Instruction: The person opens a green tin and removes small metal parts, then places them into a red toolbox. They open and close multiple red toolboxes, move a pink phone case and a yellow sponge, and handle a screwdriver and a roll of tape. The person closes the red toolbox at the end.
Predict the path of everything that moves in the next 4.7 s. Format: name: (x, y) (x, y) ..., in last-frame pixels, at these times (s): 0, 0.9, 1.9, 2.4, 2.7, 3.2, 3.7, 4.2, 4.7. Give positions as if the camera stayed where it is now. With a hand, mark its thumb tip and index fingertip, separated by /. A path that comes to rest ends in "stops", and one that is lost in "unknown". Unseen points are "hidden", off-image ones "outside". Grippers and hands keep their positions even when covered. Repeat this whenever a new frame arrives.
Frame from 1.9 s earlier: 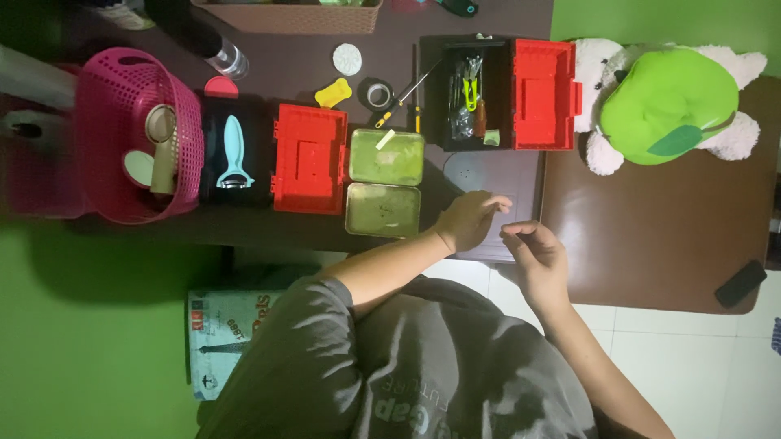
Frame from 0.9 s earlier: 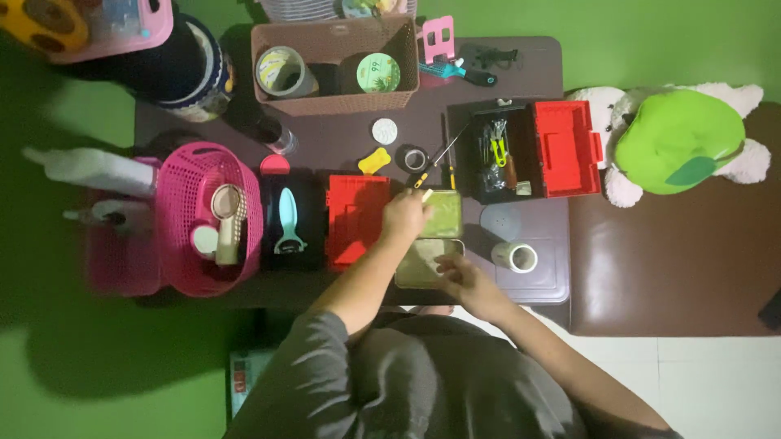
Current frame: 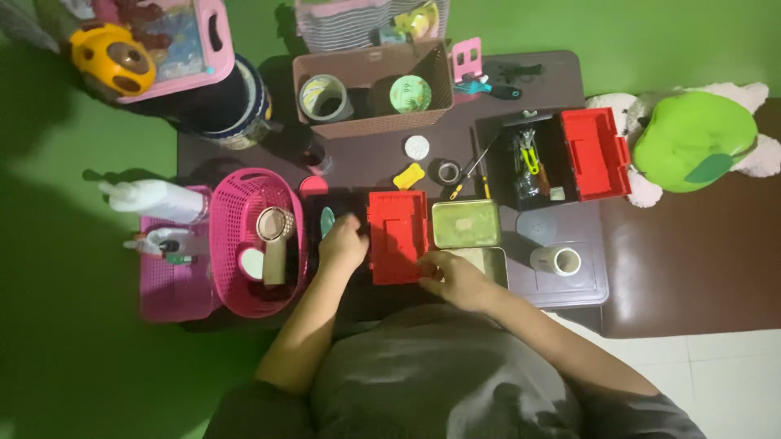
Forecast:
roll of black tape: (448, 172) (463, 183) (398, 251) (440, 265) (469, 300) (459, 294) (450, 295) stops
yellow and black screwdrivers: (473, 174) (473, 174) (472, 147) (515, 185) (498, 230) (490, 227) (488, 233) (512, 248) (516, 281)
left hand: (366, 236)/(359, 228) (473, 192)/(466, 178) (402, 230)/(407, 233) (462, 252)/(457, 230) (490, 291)/(488, 281) (481, 280)/(480, 267) (464, 259)/(478, 280) (461, 275)/(472, 265) (460, 275)/(473, 275)
right hand: (421, 283)/(420, 266) (482, 236)/(487, 220) (466, 146)/(466, 139) (510, 170)/(511, 146) (489, 223)/(494, 200) (470, 219)/(469, 212) (490, 211)/(474, 217) (500, 246)/(480, 230) (479, 288)/(462, 264)

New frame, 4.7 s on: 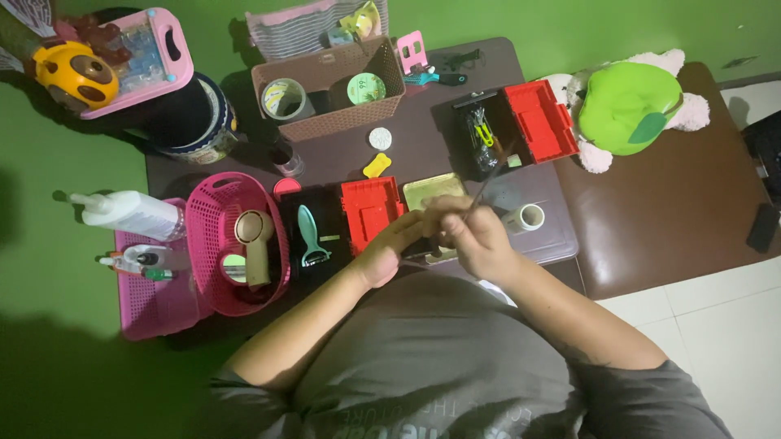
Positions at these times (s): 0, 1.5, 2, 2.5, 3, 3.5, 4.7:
black toolbox with red lid: (515, 128) (515, 128) (513, 121) (511, 117) (493, 126) (502, 124) (492, 116)
roll of black tape: (417, 252) (446, 218) (472, 186) (460, 179) (452, 187) hidden (485, 181)
yellow and black screwdrivers: (470, 207) (554, 194) (565, 171) (570, 151) (542, 143) (545, 146) (491, 135)
left hand: (426, 226)/(439, 225) (450, 195)/(452, 194) (471, 162)/(459, 161) (461, 151)/(458, 158) (464, 158)/(454, 165) (494, 137)/(463, 151) (488, 142)/(487, 165)
right hand: (439, 220)/(422, 204) (552, 168)/(549, 177) (575, 149)/(565, 153) (562, 125)/(552, 127) (514, 152)/(526, 136) (525, 144)/(528, 145) (494, 135)/(483, 119)

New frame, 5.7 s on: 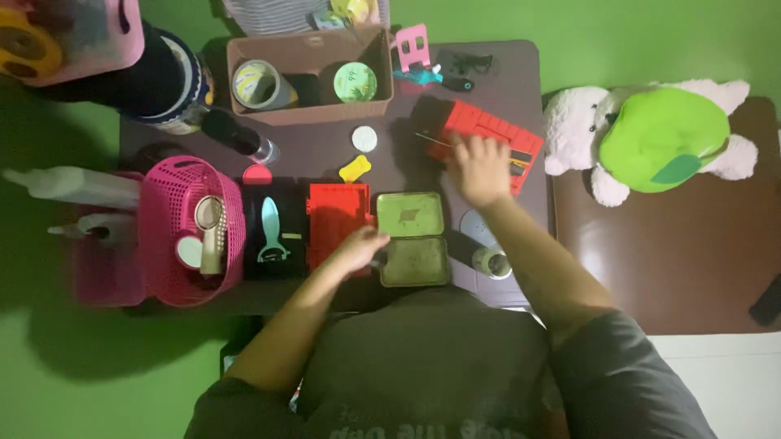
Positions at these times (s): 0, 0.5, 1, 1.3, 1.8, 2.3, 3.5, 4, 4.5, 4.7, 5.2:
black toolbox with red lid: (307, 227) (307, 227) (307, 227) (307, 227) (307, 227) (307, 227) (369, 202) (380, 203) (371, 203) stops
hinged tin with pink lid and green interior: (411, 239) (412, 231) (408, 223) (410, 239) (410, 232) (403, 201) (394, 209) (435, 194) (395, 215) (355, 222) (363, 207)
roll of black tape: (378, 259) (378, 244) (377, 228) (385, 273) (388, 269) (366, 230) hidden hidden hidden hidden (292, 228)
left hand: (396, 238)/(387, 238) (387, 248)/(385, 237) (383, 208)/(370, 197) (404, 251)/(398, 253) (404, 241)/(407, 252) (372, 204)/(366, 198) (343, 198)/(344, 203) (379, 164)/(380, 160) (316, 193)/(300, 185) (312, 218)/(293, 198) (364, 203)/(371, 185)
right hand: (447, 164)/(451, 134) (434, 214)/(448, 190) (442, 198)/(440, 186) (426, 221)/(429, 203) (414, 248)/(415, 206) (407, 184)/(413, 176) (409, 178)/(413, 173) (466, 154)/(440, 165) (407, 180)/(402, 173) (368, 185)/(368, 182) (396, 171)/(388, 176)

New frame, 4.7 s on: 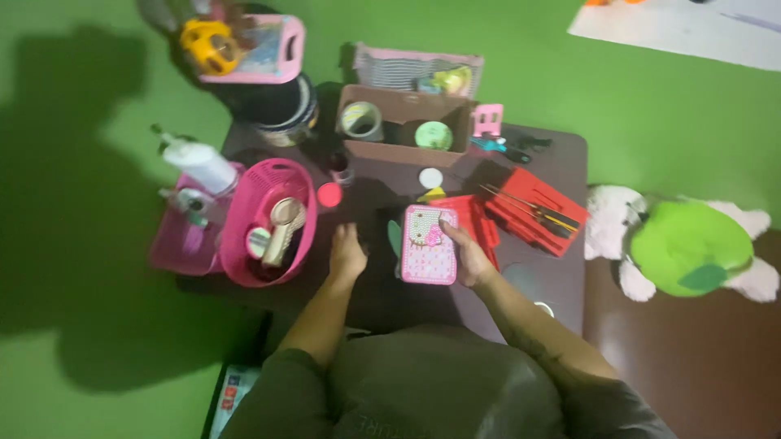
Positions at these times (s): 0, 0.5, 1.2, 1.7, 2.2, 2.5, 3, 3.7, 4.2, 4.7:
hinged tin with pink lid and green interior: (430, 245) (444, 232) (479, 231) (471, 235) (465, 231) (414, 250) (409, 248) (410, 244) stops
light blue peeler: (395, 241) (395, 241) (413, 212) (407, 258) (401, 242) (373, 254) (373, 265) (380, 258) (378, 251) (376, 250)
left hand: (366, 247)/(353, 226) (415, 245)/(425, 230) (410, 219)/(409, 215) (426, 255)/(423, 262) (407, 245)/(408, 246) (394, 252)/(387, 245) (396, 262)/(395, 259) (402, 260)/(391, 254) (398, 253)/(387, 243) (398, 254)/(382, 239)
right hand: (437, 222)/(433, 222) (466, 215)/(454, 220) (499, 213)/(475, 220) (489, 216)/(466, 223) (481, 212)/(483, 212) (413, 235)/(437, 216) (420, 238)/(433, 221) (421, 236)/(434, 222) (420, 239)/(427, 221) (418, 247)/(427, 226)

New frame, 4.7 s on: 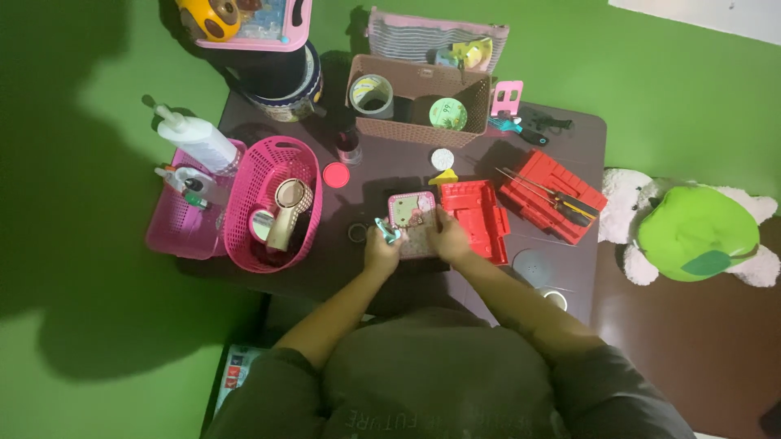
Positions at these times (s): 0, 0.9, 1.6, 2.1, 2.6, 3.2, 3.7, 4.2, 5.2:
black toolbox with red lid: (443, 224) (443, 224) (443, 224) (436, 225) (432, 226) (410, 223) (395, 224) (426, 224) (395, 245)
light blue peeler: (387, 234) (398, 233) (388, 222) (375, 214) (393, 221) (381, 207) hidden hidden hidden
left hand: (405, 236)/(388, 220) (403, 248)/(394, 207) (396, 232)/(380, 199) (389, 224)/(379, 213) (409, 214)/(394, 204) (387, 220)/(385, 206) (357, 211)/(363, 209) (412, 221)/(398, 215) (388, 245)/(370, 241)
right hand: (426, 229)/(435, 207) (423, 248)/(428, 213) (464, 223)/(486, 193) (472, 240)/(491, 230) (479, 216)/(479, 212) (420, 219)/(435, 209) (389, 265)/(382, 230) (415, 261)/(413, 230) (445, 220)/(451, 217)

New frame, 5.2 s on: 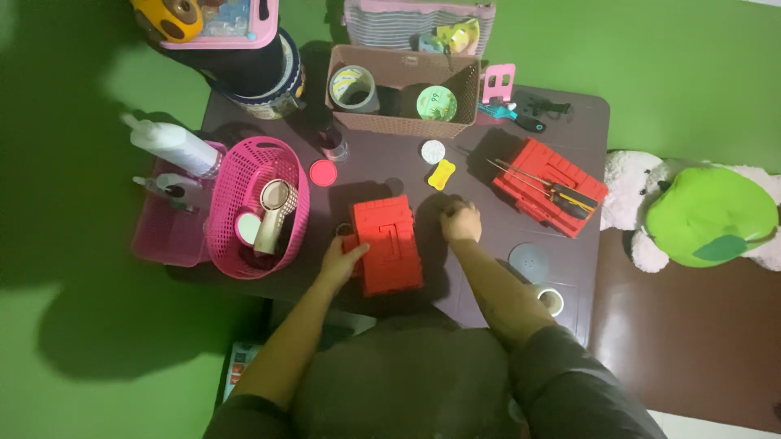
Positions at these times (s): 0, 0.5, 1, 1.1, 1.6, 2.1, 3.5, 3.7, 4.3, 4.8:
black toolbox with red lid: (387, 245) (399, 239) (426, 235) (428, 238) (433, 298) (433, 298) (422, 237) (415, 240) (430, 273) (430, 273)
small thin metal tool: hidden hidden (461, 204) (472, 212) (473, 250) (461, 261) hidden hidden hidden hidden
yellow sponge with dark backing: (441, 174) (441, 174) (441, 174) (441, 174) (441, 174) (441, 174) (443, 172) (446, 169) (471, 210) (478, 275)
left hand: (380, 245)/(363, 241) (389, 242)/(370, 242) (418, 259)/(397, 247) (409, 244)/(406, 225) (455, 272)/(458, 249) (436, 274)/(440, 266) (408, 259)/(406, 254) (408, 262)/(408, 257) (442, 234)/(433, 187) (459, 277)/(449, 273)
right hand: (442, 214)/(448, 211) (446, 221)/(443, 214) (476, 204)/(481, 185) (485, 220)/(493, 193) (487, 266)/(492, 245) (475, 283)/(483, 263) (452, 201)/(441, 183) (436, 200)/(438, 182) (506, 217)/(495, 205) (497, 302)/(524, 288)

